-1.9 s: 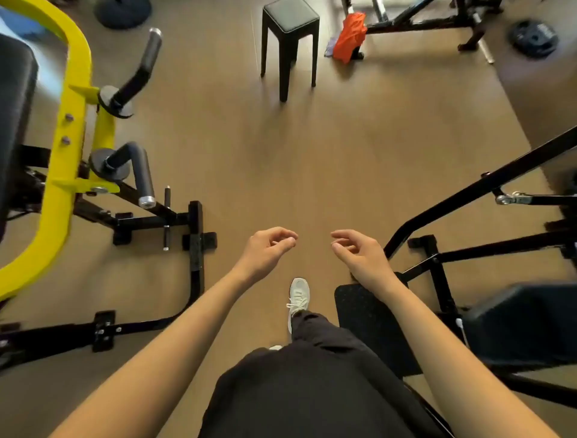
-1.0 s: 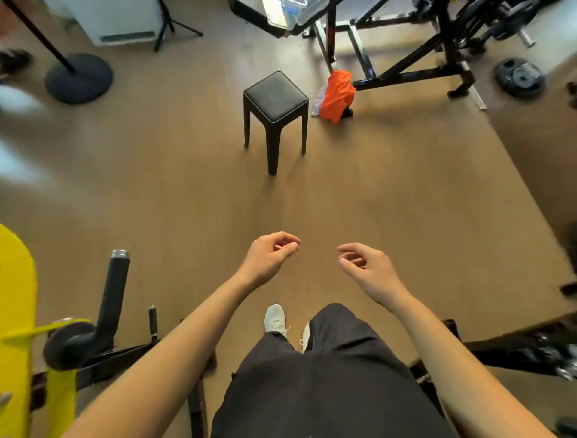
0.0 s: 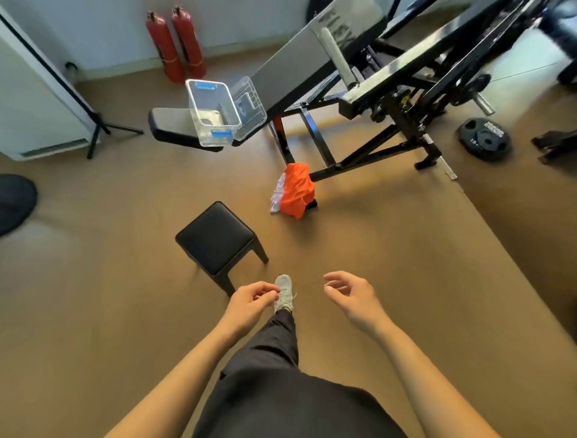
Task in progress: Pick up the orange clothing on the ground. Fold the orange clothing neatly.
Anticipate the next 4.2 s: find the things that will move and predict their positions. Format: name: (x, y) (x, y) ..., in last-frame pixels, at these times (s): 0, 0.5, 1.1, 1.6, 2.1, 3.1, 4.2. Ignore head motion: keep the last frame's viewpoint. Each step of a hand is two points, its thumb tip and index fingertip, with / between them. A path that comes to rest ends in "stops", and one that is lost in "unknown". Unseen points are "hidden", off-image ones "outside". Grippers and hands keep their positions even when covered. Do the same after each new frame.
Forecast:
orange garment: (297, 191) (297, 191) (297, 191) (297, 191) (300, 187) (281, 145) (291, 181)
left hand: (274, 293)/(281, 294) (283, 141)/(287, 142) (266, 95)/(269, 98) (288, 157)/(287, 162) (297, 185)/(293, 185) (278, 110)/(276, 116) (280, 157)/(281, 159)
right hand: (326, 288)/(322, 281) (323, 149)/(319, 146) (286, 117)/(286, 116) (298, 165)/(300, 166) (307, 189)/(308, 190) (301, 124)/(310, 121) (298, 158)/(301, 157)

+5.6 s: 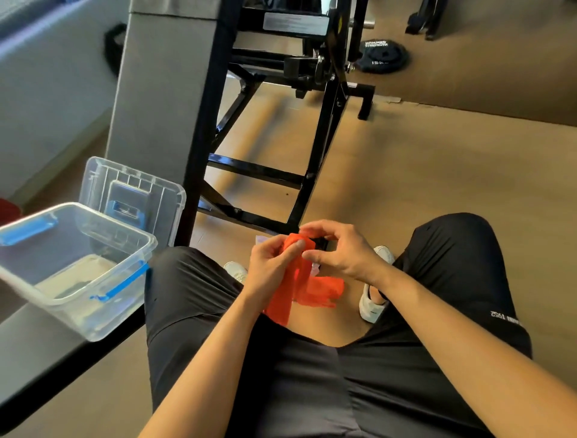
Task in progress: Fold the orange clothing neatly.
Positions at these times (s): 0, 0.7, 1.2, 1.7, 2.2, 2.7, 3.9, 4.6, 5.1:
orange garment: (296, 278) (335, 230) (294, 221) (319, 215) (327, 223) (325, 225) (327, 291) (332, 264) (327, 237)
left hand: (301, 242)/(303, 244) (283, 230)/(288, 237) (248, 176)/(253, 182) (255, 230)/(240, 235) (260, 220)/(249, 230) (234, 223)/(237, 231) (312, 247)/(319, 248) (312, 273)/(308, 248) (272, 201)/(274, 205)
right hand: (303, 256)/(301, 233) (359, 141)/(357, 147) (349, 162)/(354, 168) (382, 121)/(387, 122) (403, 124)/(405, 126) (411, 145)/(415, 146) (315, 263)/(315, 245) (352, 219)/(345, 212) (376, 188)/(372, 185)

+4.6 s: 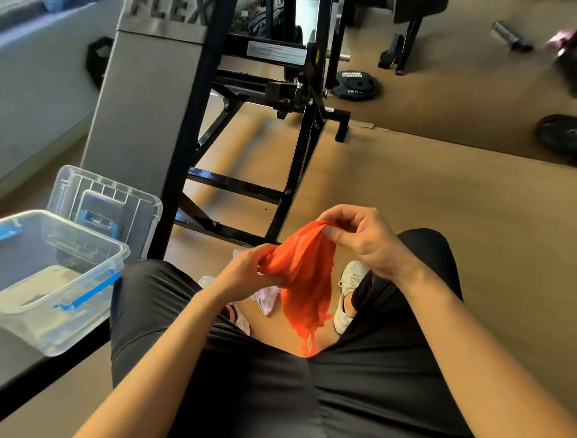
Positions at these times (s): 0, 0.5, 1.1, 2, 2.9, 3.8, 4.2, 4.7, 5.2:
orange garment: (305, 274) (302, 247) (299, 238) (299, 267) (289, 261) (336, 220) (308, 229) (258, 256) (285, 259)
left hand: (287, 283)/(284, 259) (249, 213)/(251, 216) (254, 186)/(252, 193) (293, 233)/(305, 232) (283, 218)/(280, 215) (305, 267)/(299, 268) (277, 247)/(273, 249) (266, 213)/(266, 213) (267, 228)/(272, 230)
right hand: (322, 230)/(317, 224) (346, 203)/(342, 200) (345, 184)/(347, 182) (296, 235)/(302, 222) (318, 242)/(286, 226) (388, 160)/(363, 138) (379, 182)/(368, 166) (305, 252)/(303, 240) (289, 240)/(298, 217)

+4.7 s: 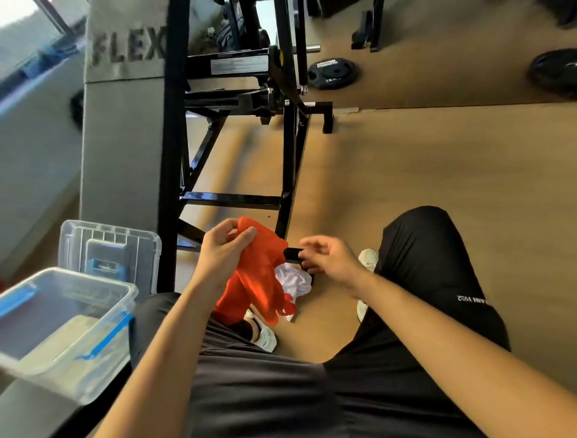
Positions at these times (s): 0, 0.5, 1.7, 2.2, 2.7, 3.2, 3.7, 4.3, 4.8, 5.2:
orange garment: (255, 271) (283, 268) (290, 280) (304, 258) (331, 231) (305, 252) (288, 270) (275, 265) (293, 280) (293, 288)
left hand: (254, 227)/(254, 227) (259, 241)/(265, 242) (287, 232)/(285, 243) (303, 273)/(296, 262) (302, 279)/(296, 273) (253, 263)/(252, 256) (262, 268)/(258, 264) (281, 269)/(270, 256) (286, 286)/(287, 264) (281, 282)/(280, 264)
right hand: (304, 256)/(299, 244) (282, 250)/(288, 224) (295, 252)/(286, 220) (296, 222)/(289, 208) (361, 154)/(359, 144) (366, 201)/(366, 198) (316, 240)/(317, 234) (290, 283)/(280, 268) (297, 295)/(287, 247) (294, 289)/(305, 276)

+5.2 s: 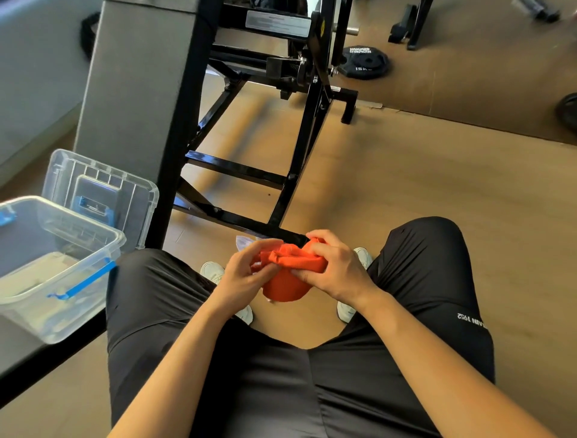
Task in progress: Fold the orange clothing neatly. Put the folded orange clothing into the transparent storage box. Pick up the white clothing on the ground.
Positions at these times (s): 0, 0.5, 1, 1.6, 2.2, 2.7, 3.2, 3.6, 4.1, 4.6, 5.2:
orange garment: (290, 270) (295, 255) (286, 280) (209, 239) (69, 211) (5, 262) (15, 259) (19, 252) (25, 252) stops
left hand: (280, 262)/(282, 243) (314, 285)/(290, 236) (289, 284)/(288, 247) (192, 241)/(176, 219) outside outside outside outside outside (241, 225)/(245, 226) (255, 265)/(257, 267)
right hand: (292, 272)/(305, 260) (296, 252)/(307, 241) (289, 272)/(289, 246) (212, 241)/(199, 183) (69, 210)/(34, 179) outside (29, 258)/outside (12, 285)/(3, 268) (61, 211)/(50, 204) (266, 234)/(266, 232) (283, 272)/(284, 257)

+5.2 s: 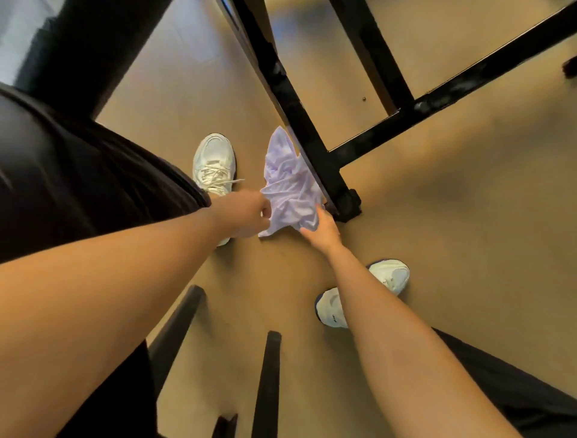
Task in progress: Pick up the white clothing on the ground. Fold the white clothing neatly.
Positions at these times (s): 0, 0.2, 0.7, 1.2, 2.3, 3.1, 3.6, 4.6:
white NASA garment: (290, 187) (293, 185) (303, 202) (353, 402) hidden outside outside outside
left hand: (267, 219)/(268, 217) (275, 220)/(277, 216) (309, 237)/(309, 202) (368, 214)/(335, 230) outside/(357, 416) (240, 275)/(246, 334) (173, 168)/(204, 228) (231, 260)/(240, 257)
right hand: (297, 229)/(312, 209) (306, 225)/(309, 227) (326, 207)/(336, 210) (463, 216)/(471, 233) outside (403, 381)/(408, 403) (468, 366)/(455, 394) (520, 431)/(530, 424)

